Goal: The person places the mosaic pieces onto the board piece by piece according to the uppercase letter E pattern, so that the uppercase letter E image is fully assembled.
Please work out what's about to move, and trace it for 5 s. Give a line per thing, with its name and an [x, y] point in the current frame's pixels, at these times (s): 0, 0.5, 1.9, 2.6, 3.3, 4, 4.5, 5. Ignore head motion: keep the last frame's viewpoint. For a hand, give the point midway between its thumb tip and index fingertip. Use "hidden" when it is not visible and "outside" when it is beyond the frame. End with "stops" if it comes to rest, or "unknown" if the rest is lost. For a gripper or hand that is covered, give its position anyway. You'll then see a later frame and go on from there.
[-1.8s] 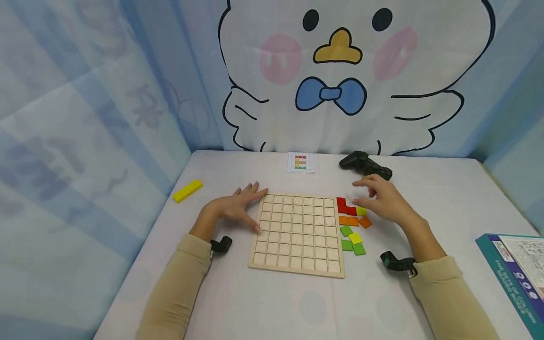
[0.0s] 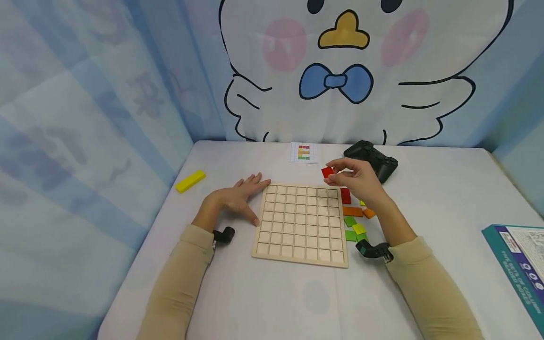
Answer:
red square tile: [327, 172] [301, 183] [292, 199] stops
right hand: [330, 172] [303, 184] [294, 197] [317, 184] [339, 179] [345, 189] stops

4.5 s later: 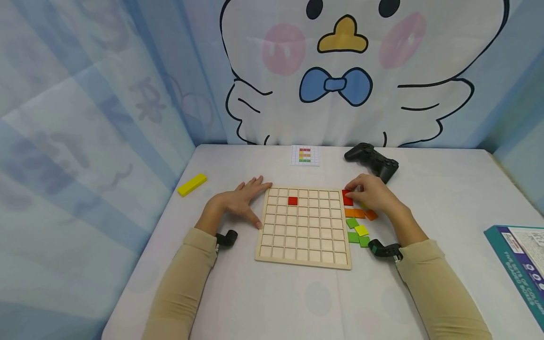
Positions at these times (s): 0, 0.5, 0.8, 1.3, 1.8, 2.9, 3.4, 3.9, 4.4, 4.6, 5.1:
red square tile: [346, 194] [346, 194] [347, 193] [344, 184] [328, 180] [305, 195] [303, 200] stops
right hand: [346, 192] [346, 192] [345, 194] [344, 181] [330, 179] [307, 195] [305, 200] [305, 201] [308, 195] [311, 189] [327, 180]

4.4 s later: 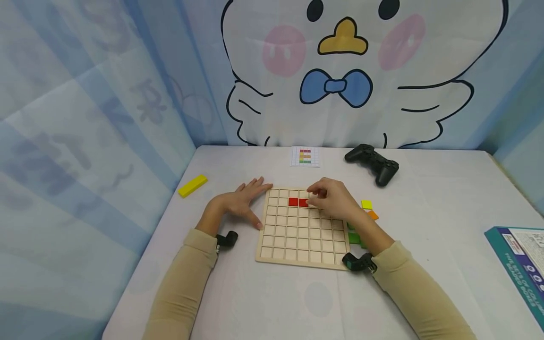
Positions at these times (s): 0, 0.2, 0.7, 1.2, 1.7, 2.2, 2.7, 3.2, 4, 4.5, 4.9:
red square tile: [350, 204] [350, 204] [350, 204] [350, 204] [350, 204] [348, 204] [347, 202] [349, 199] [333, 185] [323, 188] [318, 195]
right hand: [309, 196] [312, 190] [327, 181] [341, 180] [346, 191] [347, 202] [347, 202] [349, 198] [335, 184] [326, 188] [319, 195]

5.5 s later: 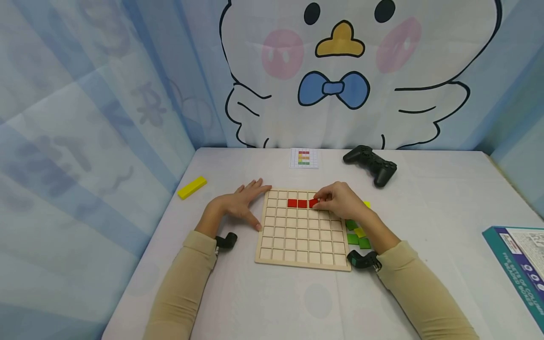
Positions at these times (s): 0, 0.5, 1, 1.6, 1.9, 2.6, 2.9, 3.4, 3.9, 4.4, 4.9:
yellow square tile: [367, 204] [367, 204] [367, 204] [367, 204] [367, 204] [367, 204] [367, 204] [363, 204] [364, 205] [363, 200] [357, 194]
right hand: [314, 204] [314, 204] [315, 205] [328, 192] [335, 189] [354, 192] [360, 197] [361, 204] [362, 206] [362, 201] [354, 189]

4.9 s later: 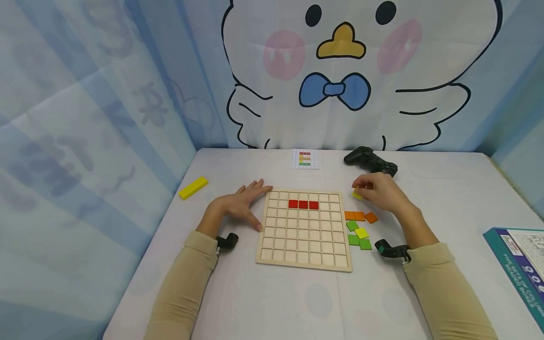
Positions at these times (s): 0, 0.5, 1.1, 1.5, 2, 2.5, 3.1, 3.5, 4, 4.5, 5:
yellow square tile: [358, 195] [334, 191] [314, 188] [304, 190] [296, 203] [294, 210] stops
right hand: [355, 190] [334, 187] [318, 186] [307, 191] [298, 203] [296, 210] [294, 213] [295, 212] [309, 199] [326, 192] [340, 192]

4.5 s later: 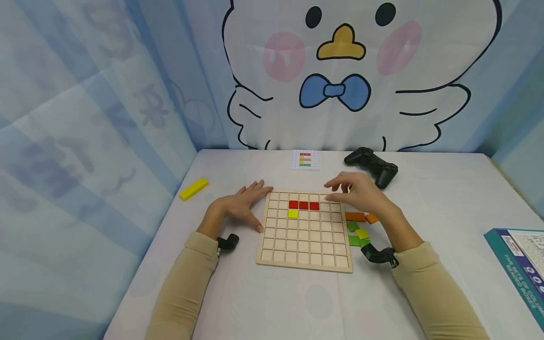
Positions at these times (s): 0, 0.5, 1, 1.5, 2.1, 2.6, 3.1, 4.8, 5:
orange square tile: [350, 216] [350, 216] [350, 216] [349, 215] [349, 212] [348, 210] [349, 207] [316, 195] [311, 197]
right hand: [326, 192] [340, 193] [347, 207] [349, 213] [348, 211] [347, 210] [348, 207] [319, 196] [313, 199]

